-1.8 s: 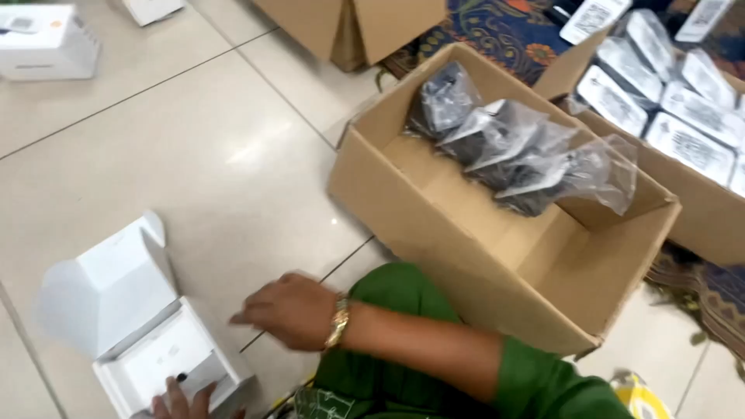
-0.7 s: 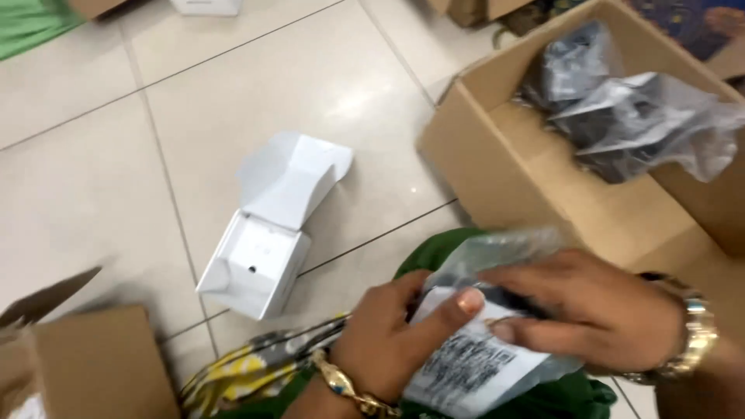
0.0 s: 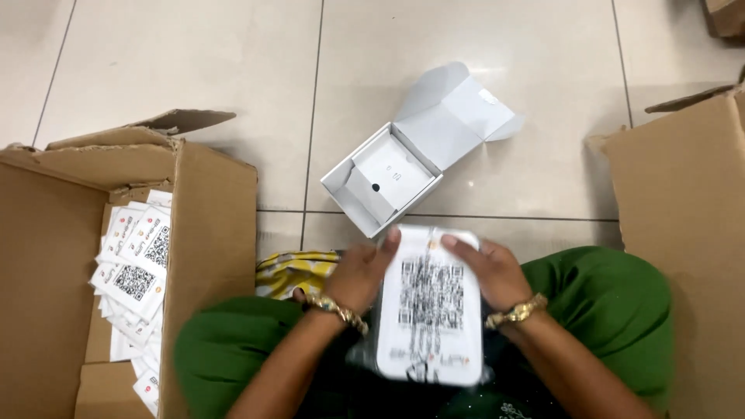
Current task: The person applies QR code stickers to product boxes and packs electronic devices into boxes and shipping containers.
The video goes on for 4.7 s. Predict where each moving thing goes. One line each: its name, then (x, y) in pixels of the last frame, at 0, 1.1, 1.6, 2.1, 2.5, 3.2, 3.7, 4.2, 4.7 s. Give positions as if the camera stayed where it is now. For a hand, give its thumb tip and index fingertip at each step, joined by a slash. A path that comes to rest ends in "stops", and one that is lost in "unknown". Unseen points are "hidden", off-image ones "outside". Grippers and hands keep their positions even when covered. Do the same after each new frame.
white Jio product box: (382, 180) (411, 172) (410, 193) (405, 189) (415, 192) (415, 192) (415, 192) (409, 203) (410, 203)
plastic-wrapped QR speaker: (431, 305) (396, 205) (400, 201) (397, 195) (379, 210) (379, 210) hidden hidden hidden
QR code sticker card: hidden hidden hidden hidden (161, 386) outside (395, 200) stops
left hand: (395, 239)/(378, 279) (379, 245)/(359, 190) (386, 234)/(370, 189) (364, 236)/(345, 199) (191, 346)/(136, 349) outside (386, 240)/(375, 197) (384, 243)/(382, 194) (389, 243)/(382, 194)
right hand: (450, 242)/(443, 255) (420, 160)/(425, 161) (396, 225)/(419, 157) (401, 225)/(412, 155) (138, 317)/(119, 282) (277, 267)/(274, 238) (438, 228)/(450, 202) (430, 246)/(440, 186) (484, 90)/(456, 111)

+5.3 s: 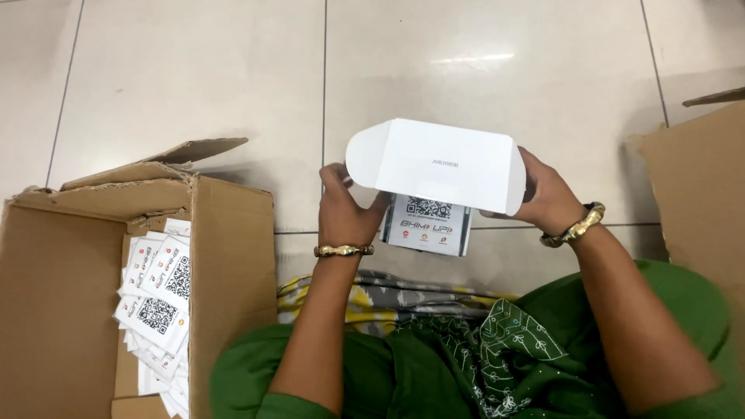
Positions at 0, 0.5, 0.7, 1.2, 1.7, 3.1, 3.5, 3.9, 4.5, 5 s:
white Jio product box: (431, 204) (433, 203) (434, 205) (435, 205) (424, 204) (518, 94) hidden hidden hidden hidden
left hand: (392, 193)/(347, 174) (387, 191)/(347, 139) (390, 191)/(334, 143) (360, 216)/(383, 192) (412, 251)/(392, 271) (427, 234)/(409, 159) (314, 388)/(296, 356) outside outside outside/(106, 356)
right hand: (487, 213)/(491, 149) (488, 206)/(489, 148) (489, 226)/(484, 151) (525, 233)/(465, 197) (453, 265)/(460, 256) (516, 168)/(510, 132) (498, 242)/(494, 209) (337, 301)/(331, 272) outside (393, 389)/(355, 293)

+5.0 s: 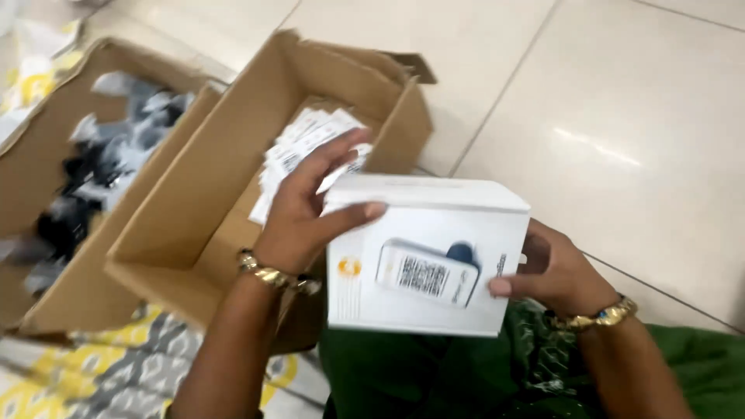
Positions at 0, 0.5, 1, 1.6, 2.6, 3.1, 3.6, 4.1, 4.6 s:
white Jio product box: (425, 256) (555, 211) (562, 209) (594, 210) (580, 233) (593, 236) (642, 250) stops
left hand: (375, 211)/(364, 140) (511, 305)/(503, 291) (520, 242)/(493, 201) (519, 234)/(512, 191) (517, 282)/(534, 239) (523, 270)/(547, 247) (495, 283)/(519, 273) (665, 387)/(700, 382) outside
right hand: (495, 294)/(479, 226) (561, 250)/(568, 267) (575, 247)/(597, 257) (675, 245)/(682, 234) (553, 259)/(556, 237) (584, 272)/(573, 250) outside outside outside

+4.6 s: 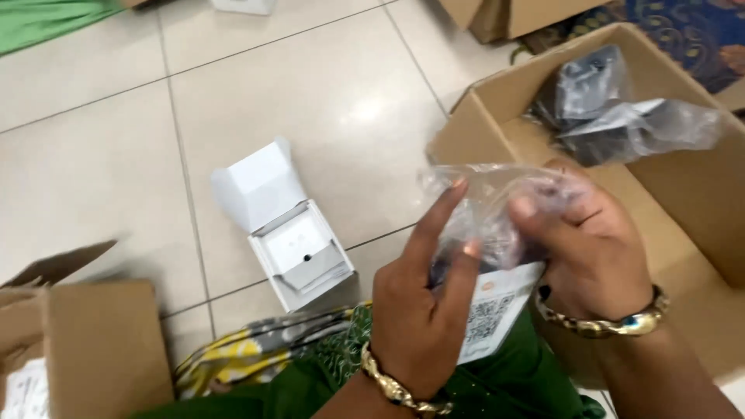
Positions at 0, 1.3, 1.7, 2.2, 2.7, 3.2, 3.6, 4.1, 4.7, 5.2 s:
white Jio product box: (300, 253) (303, 242) (299, 243) (295, 247) (295, 247) (295, 247) (295, 247) (321, 245) (295, 237) (302, 237)
plastic-wrapped QR speaker: (489, 285) (300, 248) (297, 252) (258, 274) (258, 274) (258, 274) hidden hidden hidden hidden
QR code sticker card: hidden hidden hidden outside (84, 368) (237, 289) (319, 259) (324, 251) (316, 248) (316, 248)
left hand: (468, 250)/(454, 187) (318, 294)/(278, 246) (305, 292)/(280, 255) (101, 405)/outside (100, 380)/(90, 389) (211, 287)/(220, 290) (338, 289)/(323, 257) (341, 281)/(330, 249) (288, 261)/(244, 240) (290, 258)/(269, 225)
right hand: (526, 205)/(533, 198) (347, 277)/(318, 218) (346, 273)/(331, 214) outside/(66, 414) outside (251, 288)/(236, 264) (344, 265)/(360, 247) (336, 148)/(329, 183) (351, 227)/(342, 194) (355, 232)/(349, 196)

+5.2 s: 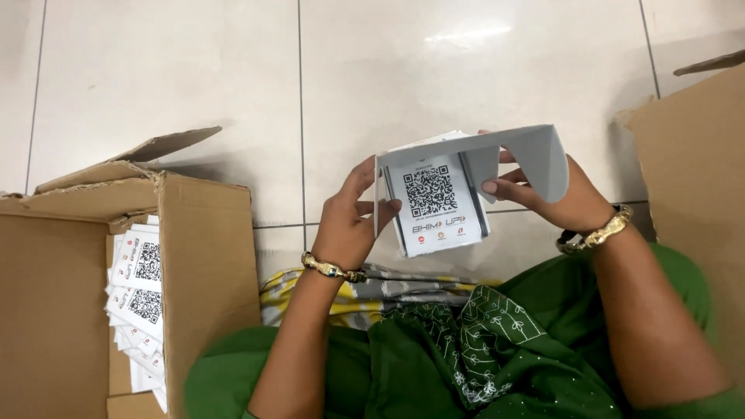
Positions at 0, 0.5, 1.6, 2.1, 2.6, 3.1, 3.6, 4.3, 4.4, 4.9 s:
white Jio product box: (433, 192) (439, 205) (422, 188) (475, 185) hidden hidden hidden hidden hidden hidden
white Jio product box: outside outside outside outside outside outside outside outside (318, 354) (442, 196)
left hand: (397, 205)/(381, 155) (383, 240)/(406, 210) (395, 233)/(401, 185) (436, 229)/(449, 195) (240, 384)/(221, 362) outside outside outside (224, 348)/(175, 272) (433, 251)/(384, 195)
right hand: (486, 196)/(488, 143) (492, 231)/(468, 181) (473, 223)/(446, 175) (475, 227)/(478, 184) (468, 244)/(471, 211) outside outside outside/(315, 336) (409, 329)/(378, 265) (473, 222)/(497, 235)

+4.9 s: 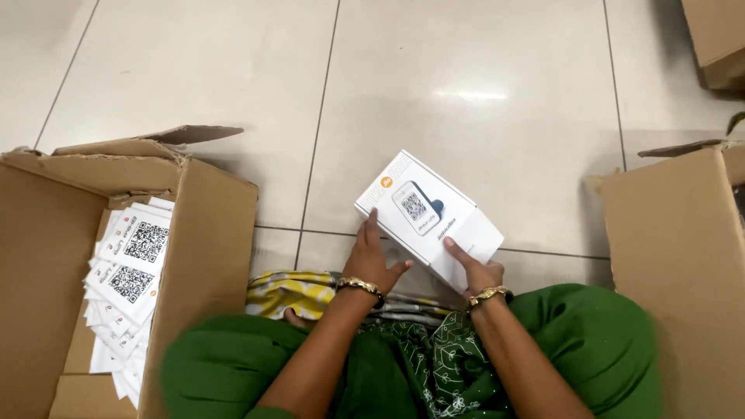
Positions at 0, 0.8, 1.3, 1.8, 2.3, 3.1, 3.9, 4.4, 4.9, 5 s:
white Jio product box: (421, 215) (390, 215) (377, 210) (387, 220) (397, 219) (412, 229) (412, 229) (412, 229) (398, 207) (394, 206)
plastic-wrapped QR speaker: hidden hidden hidden hidden hidden outside (575, 343) (436, 332) (404, 217) (399, 213)
left hand: (408, 267)/(370, 209) (440, 272)/(440, 245) (430, 279)/(431, 242) (428, 276)/(419, 263) (424, 282)/(423, 279) (524, 314)/(533, 285) (557, 260)/(550, 275) (393, 261)/(369, 229) (380, 234)/(355, 198) (380, 243)/(346, 190)
right hand: (446, 246)/(467, 263) (428, 248)/(439, 233) (403, 165)/(392, 119) (418, 242)/(409, 223) (412, 232)/(403, 218) outside (737, 232)/outside (447, 321)/(446, 286) (404, 209)/(428, 160) (414, 226)/(424, 168)

